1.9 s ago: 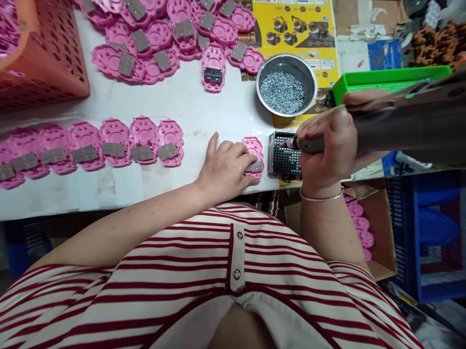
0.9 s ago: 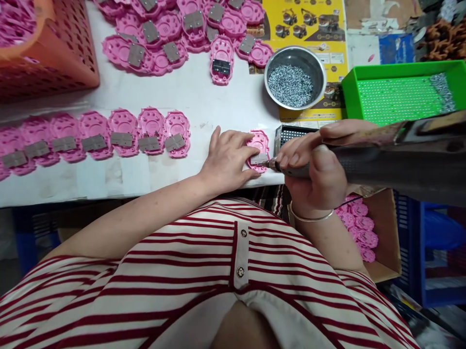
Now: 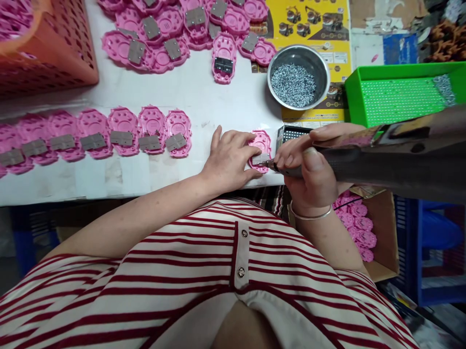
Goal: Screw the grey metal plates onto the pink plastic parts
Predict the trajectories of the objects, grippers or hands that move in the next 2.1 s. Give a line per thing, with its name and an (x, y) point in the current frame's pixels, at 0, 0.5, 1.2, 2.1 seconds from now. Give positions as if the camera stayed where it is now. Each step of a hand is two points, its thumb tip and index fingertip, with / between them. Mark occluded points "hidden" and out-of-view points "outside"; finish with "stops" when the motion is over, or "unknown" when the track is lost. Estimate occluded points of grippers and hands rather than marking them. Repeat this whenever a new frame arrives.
electric screwdriver: (368, 160) (366, 149) (413, 133) (382, 160)
left hand: (261, 170)/(259, 156) (259, 162)/(259, 155) (262, 173)/(261, 157) (262, 165)/(262, 165)
right hand: (294, 163)/(312, 133) (277, 148)/(264, 140) (361, 112)/(375, 99) (346, 149)/(360, 130)

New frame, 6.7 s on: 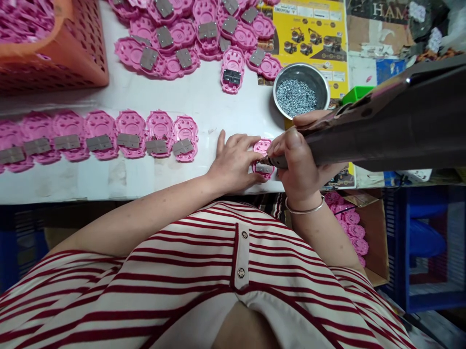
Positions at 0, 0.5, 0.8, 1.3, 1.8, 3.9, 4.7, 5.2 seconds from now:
electric screwdriver: (364, 134) (378, 156) (389, 182) (357, 184) hidden hidden (416, 202) (410, 206)
pink plastic part with metal plate: (264, 159) (264, 158) (240, 94) (223, 84) stops
pink plastic part with metal plate: (185, 139) (185, 139) (183, 137) (182, 136) (182, 133) (272, 162) stops
pink plastic part with metal plate: (159, 134) (159, 134) (159, 134) (154, 126) (155, 124) (254, 143) stops
pink plastic part with metal plate: (131, 134) (131, 134) (131, 134) (121, 122) (120, 123) (223, 142) stops
left hand: (265, 174)/(267, 160) (265, 181)/(265, 162) (249, 120)/(235, 73) (198, 157)/(187, 122) (197, 145)/(188, 121) (265, 180)/(263, 164) (277, 180)/(278, 175) (274, 182)/(271, 179)
right hand: (287, 133)/(297, 123) (308, 133)/(303, 138) (378, 162)/(346, 179) (350, 159)/(335, 177) unknown

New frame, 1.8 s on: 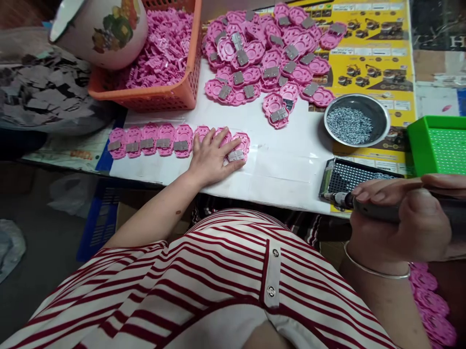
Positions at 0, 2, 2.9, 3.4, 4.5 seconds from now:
pink plastic part with metal plate: (238, 149) (316, 184) stops
pink plastic part with metal plate: (222, 141) (300, 164) stops
pink plastic part with metal plate: (202, 138) (273, 159) stops
left hand: (244, 161)/(239, 141) (303, 202)/(301, 187) (318, 204)/(319, 199) (314, 206)/(310, 202) (304, 194)/(301, 197)

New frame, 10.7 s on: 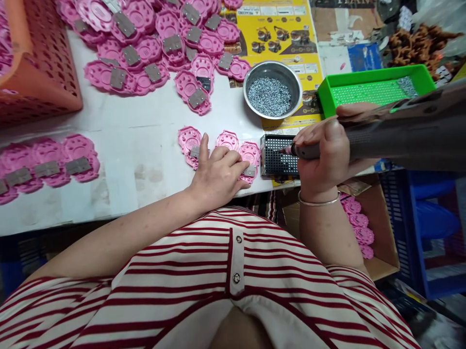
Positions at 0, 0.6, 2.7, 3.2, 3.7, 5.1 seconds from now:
electric screwdriver: (379, 138) (368, 149) (334, 191) (333, 176) hidden (324, 182)
left hand: (248, 180)/(249, 166) (249, 180)/(252, 165) (250, 179)/(251, 178) (242, 174)/(241, 173) (246, 176)/(245, 179) (245, 176)/(246, 175)
right hand: (327, 119)/(337, 108) (345, 122)/(356, 113) (341, 174)/(337, 191) (299, 157)/(296, 161) unknown

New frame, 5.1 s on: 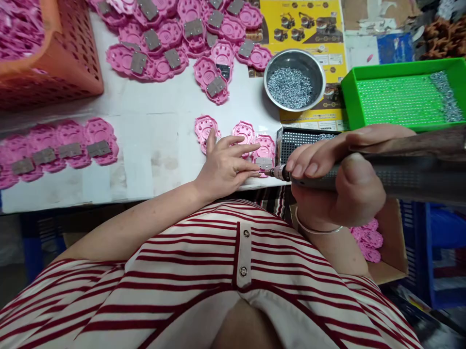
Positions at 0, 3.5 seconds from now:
electric screwdriver: (371, 173) (373, 163)
right hand: (343, 158)/(359, 139) (315, 153)/(309, 139)

